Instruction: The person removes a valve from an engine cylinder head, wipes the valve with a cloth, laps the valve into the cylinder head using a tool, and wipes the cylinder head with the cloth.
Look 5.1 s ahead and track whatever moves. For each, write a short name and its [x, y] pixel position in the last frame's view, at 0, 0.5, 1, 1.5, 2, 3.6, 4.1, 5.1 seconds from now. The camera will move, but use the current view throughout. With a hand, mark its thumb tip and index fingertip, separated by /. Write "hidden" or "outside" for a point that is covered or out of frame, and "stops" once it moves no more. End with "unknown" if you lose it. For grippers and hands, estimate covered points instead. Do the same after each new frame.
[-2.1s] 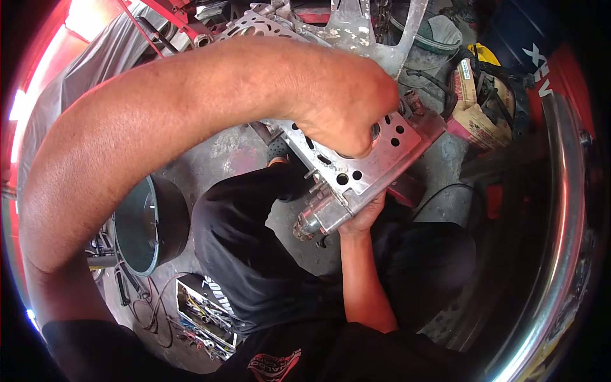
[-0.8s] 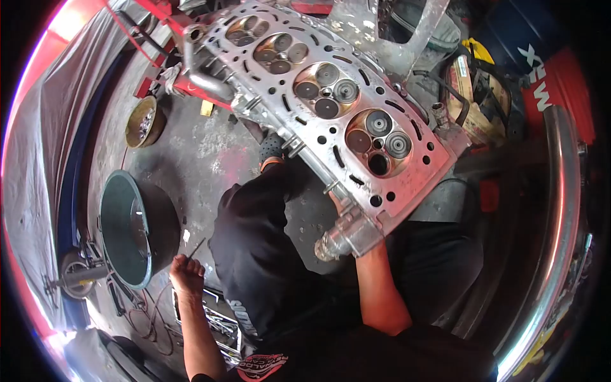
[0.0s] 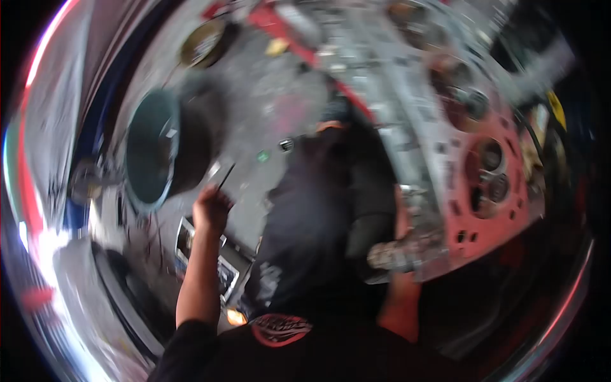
metal engine valve: [223, 180] [190, 222] [213, 239] [164, 261] [141, 237] hidden [390, 309] [268, 208]
grey cloth rag: hidden hidden hidden hidden hidden [525, 369] hidden [318, 213]
left hand: [213, 189]/[213, 190] [188, 237]/[189, 223] [212, 250]/[214, 237] [162, 273]/[161, 252] [142, 250]/[143, 229] unknown
right hand: [447, 215]/[440, 186] [451, 218]/[451, 180] [385, 251]/[384, 228] [183, 303]/[173, 268] [119, 203]/[125, 192] unknown

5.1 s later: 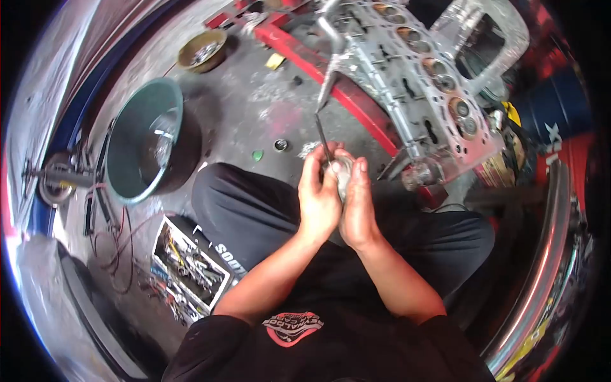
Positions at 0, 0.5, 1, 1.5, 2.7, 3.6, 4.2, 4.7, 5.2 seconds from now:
metal engine valve: [325, 143] [343, 128] [348, 127] [342, 142] [334, 141] [318, 144] [315, 149] [320, 144] [316, 143]
grey cloth rag: [341, 174] [345, 172] [342, 167] [337, 171] [326, 169] [303, 175] [314, 167] [310, 179] [302, 177]
left hand: [334, 162]/[328, 144] [338, 146]/[336, 126] [304, 135]/[315, 131] [321, 144]/[324, 144] [305, 136]/[309, 141] [270, 157]/[279, 133] [289, 141]/[286, 129] [278, 150]/[288, 145] [266, 151]/[277, 142]
right hand: [361, 168]/[338, 153] [348, 138]/[349, 128] [342, 129]/[340, 135] [338, 144]/[332, 151] [331, 139]/[326, 148] [304, 149]/[309, 137] [298, 153]/[303, 146] [308, 147]/[313, 145] [305, 143]/[310, 146]

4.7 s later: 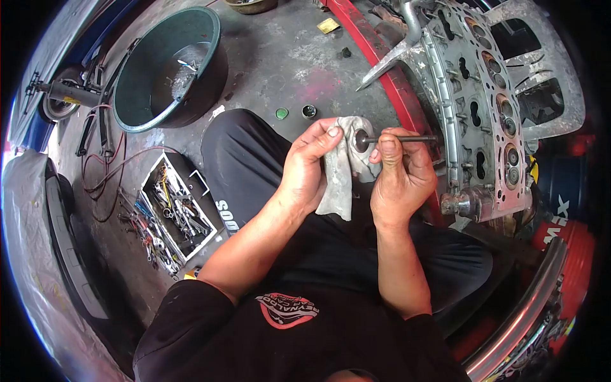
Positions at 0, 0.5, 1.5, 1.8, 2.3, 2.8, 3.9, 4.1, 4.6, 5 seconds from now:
metal engine valve: [394, 139] [390, 136] [389, 141] [386, 147] [387, 139] [393, 145] [421, 152] [439, 149] [417, 151] [396, 143]
grey cloth rag: [344, 162] [337, 159] [331, 158] [332, 160] [333, 155] [331, 153] [361, 162] [368, 165] [378, 163] [388, 172]
left hand: [337, 124]/[346, 122] [324, 121]/[336, 115] [321, 138]/[328, 118] [322, 139]/[330, 119] [332, 145]/[330, 114] [330, 127]/[327, 115] [349, 134]/[360, 121] [355, 127]/[370, 123] [364, 129]/[380, 131] [403, 163]/[390, 139]
right hand: [380, 137]/[385, 136] [378, 130]/[380, 135] [372, 135]/[380, 135] [369, 142]/[381, 139] [369, 132]/[376, 140] [377, 139]/[383, 137] [417, 151]/[412, 143] [440, 149]/[429, 152] [448, 154]/[421, 139] [420, 147]/[420, 131]

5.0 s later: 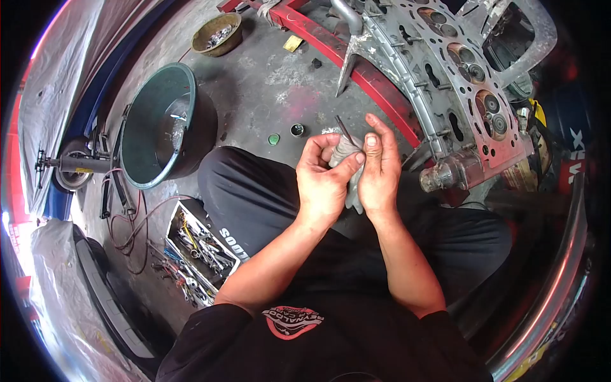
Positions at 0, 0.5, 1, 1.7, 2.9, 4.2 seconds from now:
metal engine valve: [348, 138] [361, 126] [320, 120] [306, 115] [321, 112] [300, 143]
grey cloth rag: [347, 167] [302, 145] [303, 161] [296, 159] [299, 172] [266, 166]
left hand: [359, 154]/[340, 136] [279, 112]/[286, 113] [299, 154]/[295, 132] [290, 152]/[285, 132] [305, 170]/[297, 151] [269, 161]/[254, 144]
right hand: [371, 133]/[372, 116] [378, 126]/[348, 124] [317, 129]/[304, 126] [302, 123]/[291, 122] [307, 121]/[303, 113] [285, 145]/[285, 132]

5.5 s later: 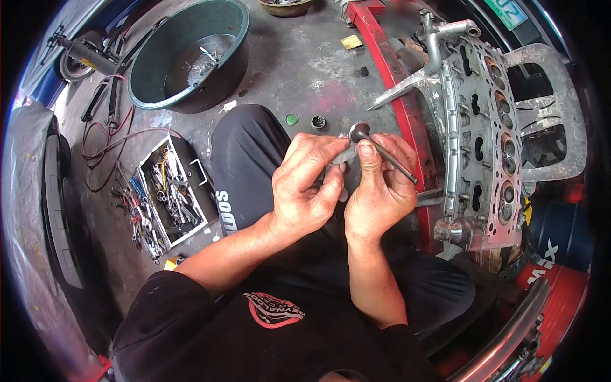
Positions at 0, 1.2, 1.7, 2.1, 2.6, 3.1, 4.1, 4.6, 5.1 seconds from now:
metal engine valve: [384, 154] [396, 147] [393, 146] [390, 140] [388, 128] hidden hidden hidden hidden
grey cloth rag: [343, 168] [346, 170] [347, 174] [350, 176] [346, 177] [349, 180] [395, 184] [468, 270] [515, 217]
left hand: [335, 168]/[343, 143] [338, 176]/[350, 145] [341, 177]/[350, 145] [342, 177]/[352, 145] [343, 176]/[354, 146] [340, 159]/[342, 134] [394, 170]/[394, 153] [465, 270]/[476, 259] [456, 246]/[460, 212]
right hand: [365, 146]/[376, 138] [370, 145]/[380, 146] [374, 143]/[380, 148] [373, 143]/[382, 146] [369, 139]/[379, 138] [539, 281]/[544, 281] outside [468, 277]/[472, 257] [509, 228]/[508, 211]

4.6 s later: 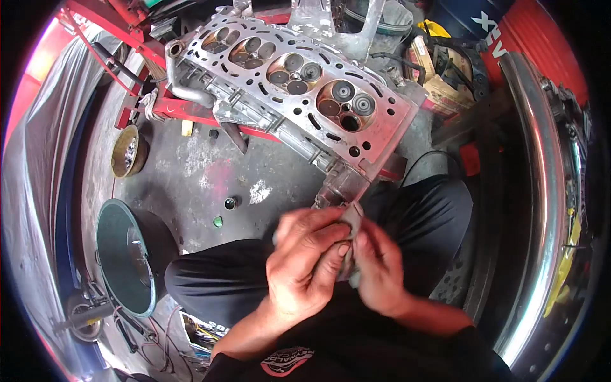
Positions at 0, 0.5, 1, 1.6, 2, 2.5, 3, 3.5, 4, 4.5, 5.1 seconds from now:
grey cloth rag: [350, 239] [365, 102] [440, 121] [277, 229] [275, 121] [362, 127] [308, 139] [398, 108] [360, 117] [417, 104] [353, 153]
left hand: [342, 248]/[336, 230] [344, 208]/[317, 178] [345, 210]/[319, 181] [258, 258]/[251, 236] [285, 147]/[291, 110] [344, 134]/[345, 124] [328, 150]/[308, 125] [350, 216]/[309, 153] [354, 205]/[322, 152] stops
right hand: [362, 242]/[356, 209] [375, 117]/[348, 113] [422, 93]/[410, 91] [300, 218]/[310, 200] [330, 230]/[328, 207] [322, 196]/[323, 184] [345, 231]/[367, 169] [414, 110]/[412, 79] [374, 124]/[362, 115] [421, 83]/[400, 76] [352, 126]/[359, 127]

